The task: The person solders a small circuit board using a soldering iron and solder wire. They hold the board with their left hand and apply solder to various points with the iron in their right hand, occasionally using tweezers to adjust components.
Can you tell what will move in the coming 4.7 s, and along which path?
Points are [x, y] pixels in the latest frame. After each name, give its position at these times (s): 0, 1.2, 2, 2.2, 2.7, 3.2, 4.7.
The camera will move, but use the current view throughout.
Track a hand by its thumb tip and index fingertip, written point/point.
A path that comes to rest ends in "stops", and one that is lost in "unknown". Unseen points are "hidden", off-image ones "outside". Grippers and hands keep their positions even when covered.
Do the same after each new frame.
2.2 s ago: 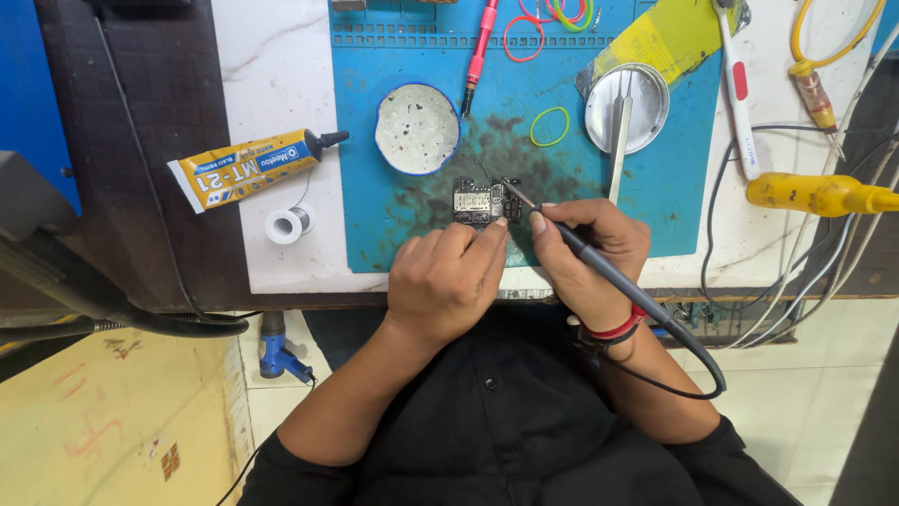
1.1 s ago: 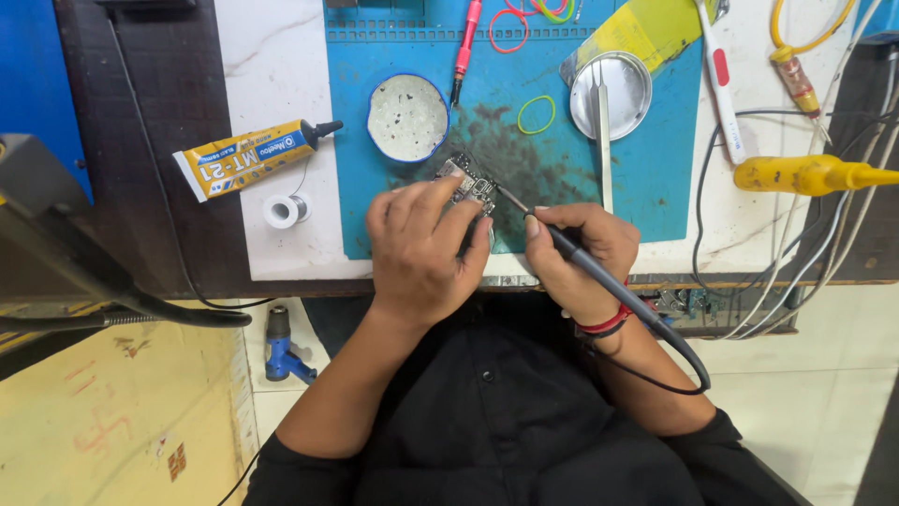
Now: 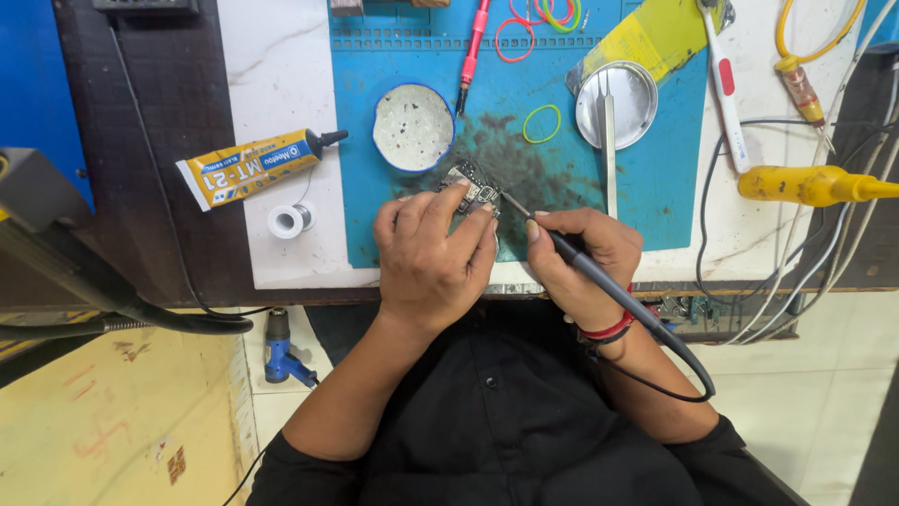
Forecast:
soldering iron with dark grey handle: [593, 273] [595, 281] [590, 294] [589, 297] [591, 300] [586, 319] [590, 306]
small circuit board: [471, 190] [468, 195] [463, 212] [461, 215] [462, 228] [452, 243] [483, 201]
left hand: [491, 224]/[487, 207] [486, 228]/[482, 210] [481, 245]/[477, 229] [481, 248]/[477, 232] [483, 263]/[469, 239] [467, 275]/[431, 228] [480, 249]/[481, 233]
right hand: [534, 223]/[542, 217] [535, 229]/[545, 227] [531, 242]/[542, 241] [530, 244]/[540, 242] [538, 247]/[547, 240] [528, 273]/[536, 254] [527, 252]/[538, 250]

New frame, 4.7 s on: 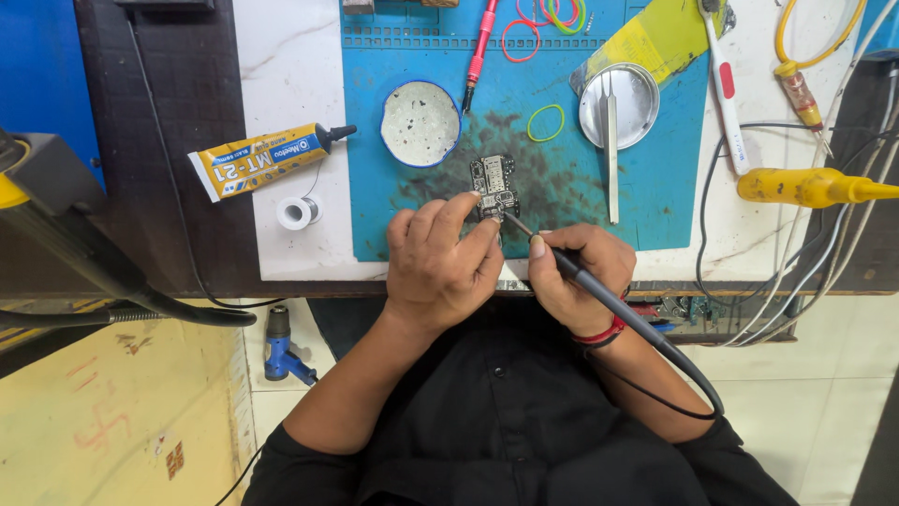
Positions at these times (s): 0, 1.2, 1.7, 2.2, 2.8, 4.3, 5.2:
soldering iron with dark grey handle: [600, 291] [571, 277] [578, 298] stops
left hand: [491, 236]/[492, 219] [469, 232]/[477, 199] [472, 228]/[476, 213] stops
right hand: [537, 239]/[548, 237] [539, 231]/[562, 202] [523, 248]/[536, 240] [518, 244]/[532, 239] [516, 246]/[530, 240] [530, 240]/[549, 228] [521, 247]/[530, 239]

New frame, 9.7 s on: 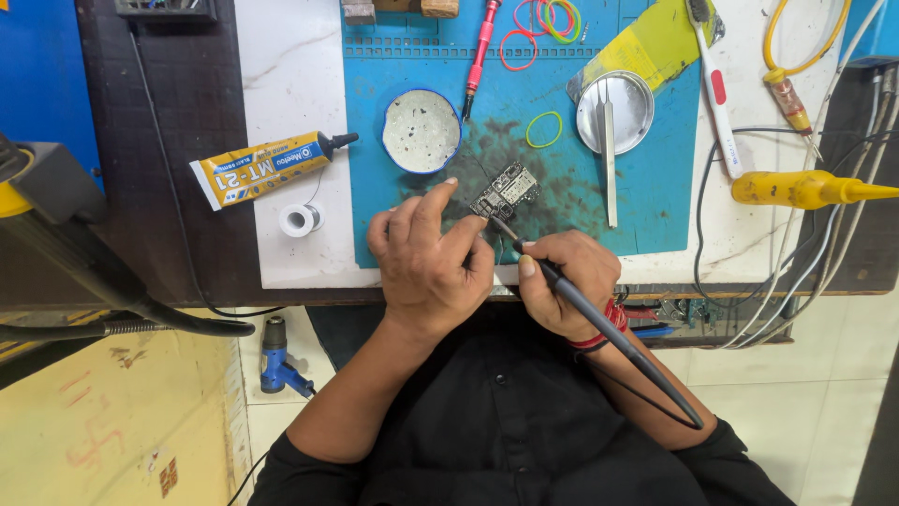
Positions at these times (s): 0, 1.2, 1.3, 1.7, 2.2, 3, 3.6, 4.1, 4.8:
soldering iron with dark grey handle: [579, 302] [540, 217] [540, 204] [561, 243] [584, 266] [611, 285] stops
small circuit board: [504, 193] [514, 156] [514, 153] [517, 177] [494, 187] [494, 182] stops
yellow-green rubber band: [544, 129] [552, 124] [555, 121] [521, 129] stops
left hand: [476, 234]/[477, 218] [491, 245]/[471, 208] [483, 241]/[459, 204] [435, 219]/[435, 198] [490, 238]/[498, 215] [495, 231]/[502, 207] unknown
right hand: [524, 254]/[532, 247] [494, 193]/[558, 130] [495, 188]/[553, 121] [523, 213]/[547, 166] [549, 231]/[577, 192] [559, 238]/[571, 236] stops

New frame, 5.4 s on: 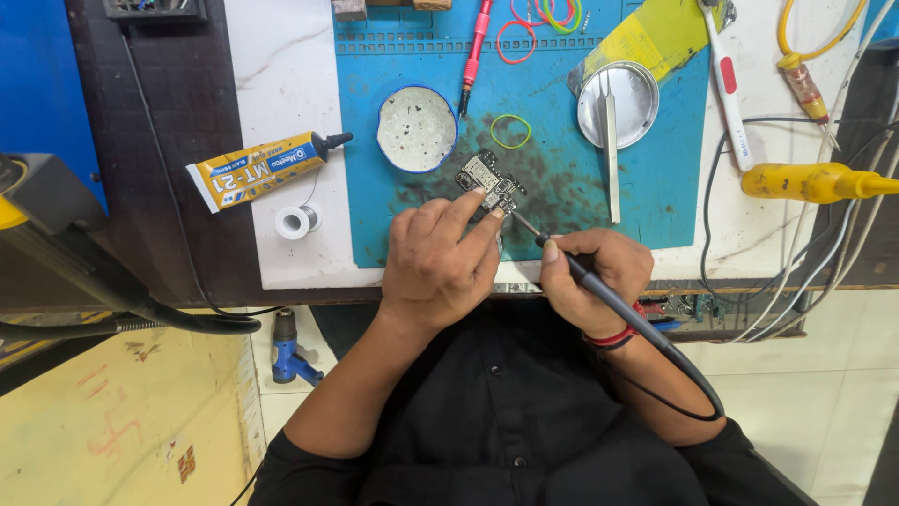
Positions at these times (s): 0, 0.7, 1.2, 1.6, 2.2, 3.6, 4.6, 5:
soldering iron with dark grey handle: [604, 294] [602, 279] [598, 273] [593, 285] [593, 288] stops
small circuit board: [489, 183] [491, 197] [476, 198] [473, 194] [470, 194] stops
left hand: [491, 235]/[497, 209] [489, 232]/[504, 185] [487, 225]/[491, 191] [488, 230]/[487, 214] stops
right hand: [548, 242]/[559, 243] [566, 231]/[587, 215] [551, 240]/[565, 223] [538, 239]/[548, 236] [533, 240]/[544, 236] [532, 239]/[542, 233] [535, 241]/[543, 240] [537, 244]/[544, 242]

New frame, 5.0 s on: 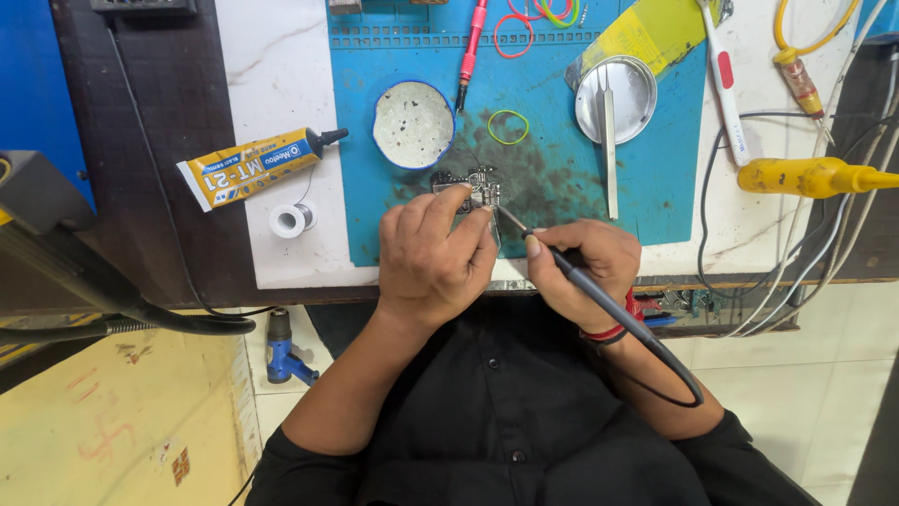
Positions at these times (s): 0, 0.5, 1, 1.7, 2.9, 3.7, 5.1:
soldering iron with dark grey handle: [587, 285] [619, 266] [630, 264] [618, 297] [611, 276] [601, 259] [604, 259]
small circuit board: [466, 193] [471, 205] [481, 217] [484, 217] [486, 201] [485, 185] [491, 186]
metal tweezers: [610, 143] [610, 143] [605, 173] [335, 126] [438, 203] stops
left hand: [484, 223]/[483, 211] [463, 227]/[452, 199] [490, 233]/[462, 202] [392, 135]/[375, 118] [479, 206]/[472, 197] [480, 191]/[467, 187] [482, 188]/[469, 184]
right hand: [537, 239]/[545, 237] [571, 223]/[616, 194] [609, 205]/[645, 196] [585, 288]/[611, 234] [558, 232]/[571, 219] [543, 215]/[557, 207] [542, 211]/[553, 202]

